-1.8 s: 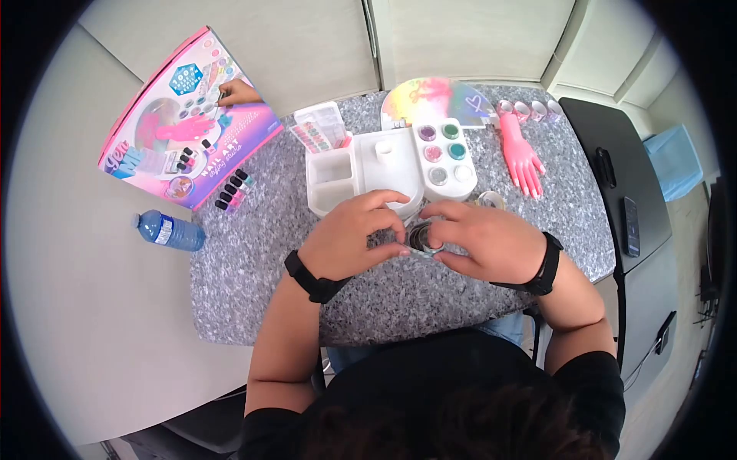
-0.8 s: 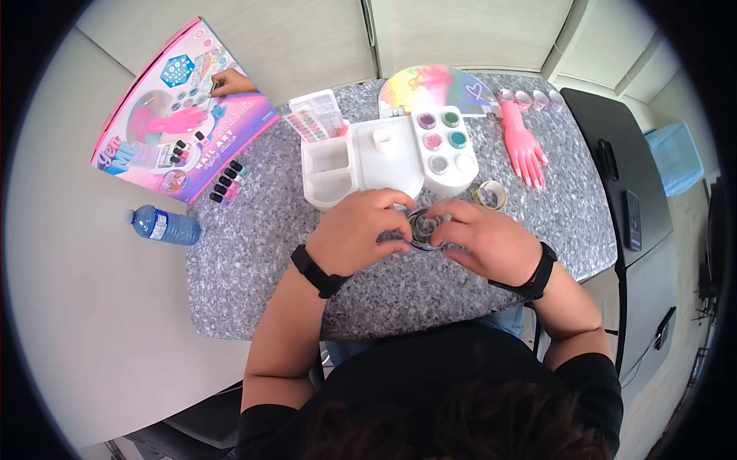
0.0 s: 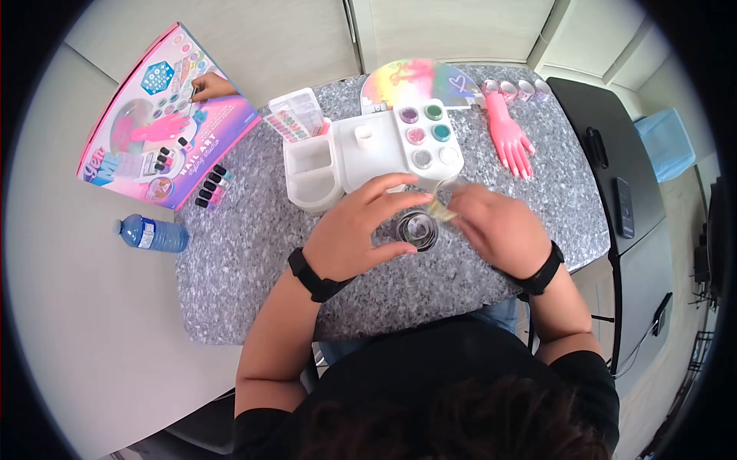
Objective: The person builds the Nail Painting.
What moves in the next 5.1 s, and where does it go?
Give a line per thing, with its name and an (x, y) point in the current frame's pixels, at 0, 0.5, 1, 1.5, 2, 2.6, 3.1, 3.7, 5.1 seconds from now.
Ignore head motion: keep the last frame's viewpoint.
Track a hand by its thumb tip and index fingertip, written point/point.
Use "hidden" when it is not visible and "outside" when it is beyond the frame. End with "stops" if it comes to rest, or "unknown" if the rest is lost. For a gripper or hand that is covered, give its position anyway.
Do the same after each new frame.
coiled dark nail sticker strip: (417, 231) (417, 231) (417, 231) (412, 230) (415, 238) (424, 245) (422, 238) (416, 229) (413, 246)
yellow patterned nail sticker strip: (442, 207) (417, 243) (421, 243) (416, 251) (427, 248) (431, 248) (425, 241) (419, 234) (413, 249)
left hand: (413, 244)/(415, 218) (394, 245)/(391, 230) (402, 249)/(390, 231) (394, 251)/(385, 232) (408, 250)/(414, 221) (410, 265)/(416, 230) (411, 260)/(414, 215) (409, 256)/(411, 236) (409, 237)/(413, 231)
right hand: (463, 215)/(460, 200) (443, 249)/(442, 240) (448, 246)/(450, 239) (442, 259)/(440, 248) (449, 249)/(454, 241) (462, 242)/(430, 198) (444, 256)/(422, 200) (445, 221)/(429, 194) (427, 226)/(429, 210)

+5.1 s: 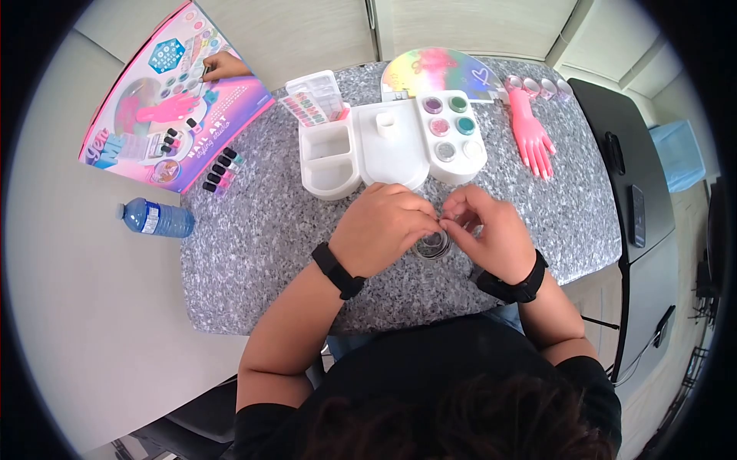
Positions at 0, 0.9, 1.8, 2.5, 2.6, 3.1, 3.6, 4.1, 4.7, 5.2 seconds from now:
yellow patterned nail sticker strip: (433, 245) (354, 156) (313, 144) (316, 144) (306, 155) (312, 143) stops
pair of pink nail sticker strips: (522, 85) (522, 85) (522, 85) (505, 63) (485, 46) (405, 226) (400, 222) (397, 224) (401, 232) (401, 232)
lilac patterned nail sticker strip: (564, 91) (564, 91) (564, 91) (564, 91) (564, 91) (564, 91) (564, 91) (564, 91) (564, 91) (551, 115)
left hand: (428, 232)/(433, 226) (330, 150)/(322, 131) (285, 136)/(280, 127) (306, 133)/(305, 123) (321, 140)/(321, 130) (402, 198)/(415, 188) (379, 202)/(398, 196) (364, 208)/(367, 219) (378, 204)/(382, 203) (385, 183)/(383, 180)
right hand: (448, 222)/(451, 205) (356, 166)/(350, 123) (322, 132)/(317, 102) (508, 63)/(509, 63) (502, 51)/(491, 46) (428, 227)/(417, 219) (425, 212)/(425, 202) (424, 238)/(420, 229) (440, 203)/(435, 184) (557, 98)/(552, 89)

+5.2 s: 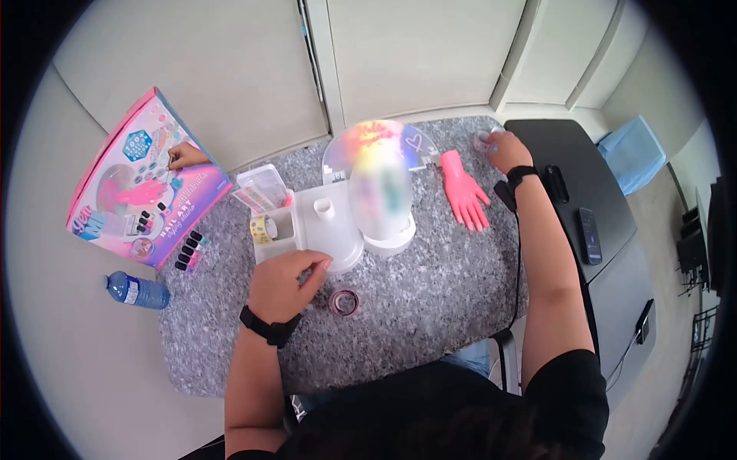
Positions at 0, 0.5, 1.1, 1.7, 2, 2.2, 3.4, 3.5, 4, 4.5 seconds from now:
pair of pink nail sticker strips: (344, 302) (344, 302) (356, 303) (367, 304) (369, 299) (371, 298) (381, 305) (381, 304) (390, 302) (387, 300)
pale pink nail sticker strip: (483, 143) (423, 217) (381, 312) (363, 308) (363, 306) (366, 303) (386, 306) stops
lilac patterned nail sticker strip: (478, 170) (448, 219) (451, 246) stops
left hand: (324, 263)/(324, 260) (325, 278)/(326, 292) (367, 308)/(375, 291) (342, 303)/(350, 292) (336, 301)/(346, 293) (334, 298)/(347, 291) (377, 317)/(376, 302) (378, 318)/(376, 302) (381, 321)/(372, 304) (376, 325)/(375, 305)
right hand: (492, 146)/(487, 138) (443, 232)/(440, 222) (401, 325)/(392, 311) (392, 320)/(380, 312) (394, 322)/(386, 316) (394, 320)/(386, 315) (404, 315)/(399, 298) (404, 312)/(400, 298) (417, 298)/(413, 290) (440, 272)/(435, 255)

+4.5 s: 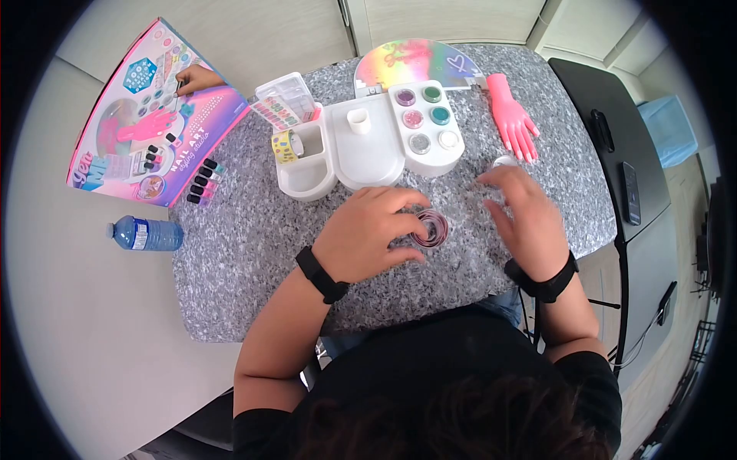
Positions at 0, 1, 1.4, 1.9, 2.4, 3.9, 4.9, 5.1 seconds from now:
pair of pink nail sticker strips: (430, 228) (429, 220) (427, 222) (432, 226) (335, 140) hidden hidden hidden
pale pink nail sticker strip: (432, 228) (430, 220) (428, 222) (434, 226) (333, 140) hidden hidden hidden
lilac patterned nail sticker strip: (503, 167) (430, 211) (423, 222) (436, 227) (339, 139) hidden hidden hidden
purple nail polish bottle: (196, 199) (196, 199) (196, 199) (196, 199) (196, 199) (254, 174) (288, 175) (284, 178)
left hand: (418, 255)/(418, 232) (403, 228)/(409, 219) (394, 237)/(400, 225) (410, 239)/(416, 231) (324, 168)/(314, 152) (253, 183)/(203, 146) (218, 186)/(204, 189) (213, 187)/(201, 188)
right hand: (493, 199)/(490, 177) (455, 240)/(442, 233) (446, 250)/(443, 239) (449, 241)/(442, 207) (346, 154)/(337, 118) (289, 165)/(278, 141) (300, 175)/(283, 151) (302, 172)/(279, 142)

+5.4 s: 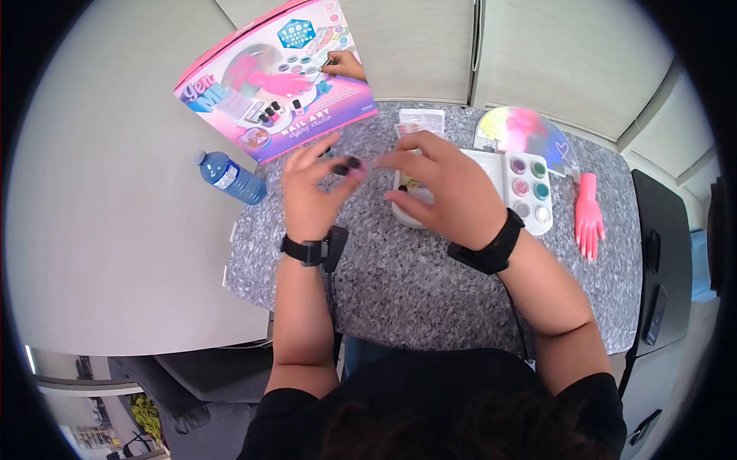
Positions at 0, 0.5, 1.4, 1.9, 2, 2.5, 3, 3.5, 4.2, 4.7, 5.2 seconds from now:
pink nail polish bottle: (344, 171) (384, 192) (396, 211) (402, 206) (419, 198) (424, 195) stops
pink nail polish bottle: (356, 166) (396, 185) (415, 194) stops
pale nail polish bottle: (319, 153) (319, 153) (319, 153) (319, 153) (319, 153) (319, 153) (323, 156) (383, 184) (436, 190) hidden hidden
teal nail polish bottle: (328, 149) (328, 149) (328, 149) (328, 149) (328, 149) (328, 149) (328, 149) (328, 149) (328, 149) (371, 166) (408, 203)
left hand: (357, 175)/(347, 159) (376, 195)/(378, 177) (393, 230)/(387, 212) (398, 220)/(392, 201) (391, 203)/(384, 185) (327, 164)/(309, 151) (333, 161)/(319, 153) (377, 188)/(372, 165) (345, 165)/(338, 148) (371, 176)/(364, 169) (396, 209)/(387, 191)
right hand: (396, 189)/(387, 158) (394, 198)/(386, 179) (417, 198)/(414, 180) (408, 214)/(404, 193) (424, 209)/(420, 190) (428, 199)/(427, 182) (436, 195)/(430, 163) (402, 203)/(393, 168) (441, 196)/(442, 181) (419, 185)/(426, 158) (412, 208)/(414, 190)

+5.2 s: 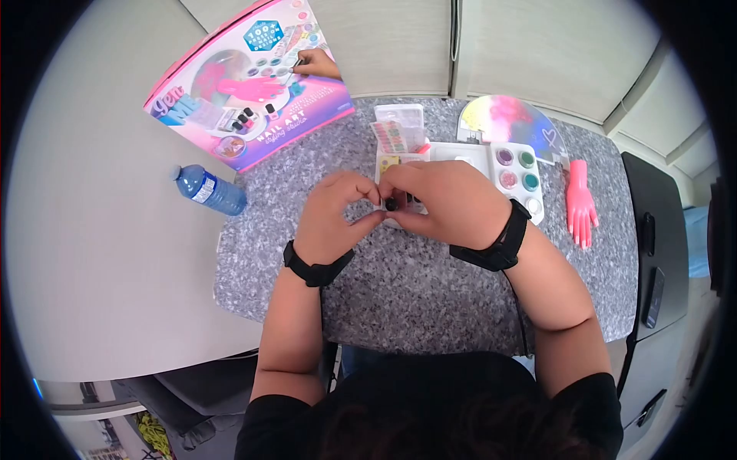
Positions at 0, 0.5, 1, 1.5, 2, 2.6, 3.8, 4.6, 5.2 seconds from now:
teal nail polish bottle: (390, 205) (399, 204) (462, 226) stops
pink practice hand: (580, 204) (580, 204) (580, 204) (590, 179) (522, 186) (507, 179) (517, 196) stops
holographic semicircular backdrop: (510, 123) (510, 123) (510, 123) (510, 123) (510, 123) (510, 123) (495, 120) (501, 118) (504, 137)
left hand: (379, 212)/(367, 194) (385, 208)/(371, 184) (365, 186)/(361, 160) (396, 203)/(394, 176) (422, 236)/(421, 193) (433, 246)/(426, 193) (411, 103)/(429, 122) (430, 138)/(438, 131) (429, 139)/(436, 135)
right hand: (394, 211)/(395, 192) (403, 209)/(400, 193) (580, 163)/(593, 139) (588, 214)/(596, 177) (516, 215)/(534, 173) (495, 213)/(516, 171) (583, 130)/(558, 135) (569, 156)/(562, 150) (568, 166)/(562, 165)

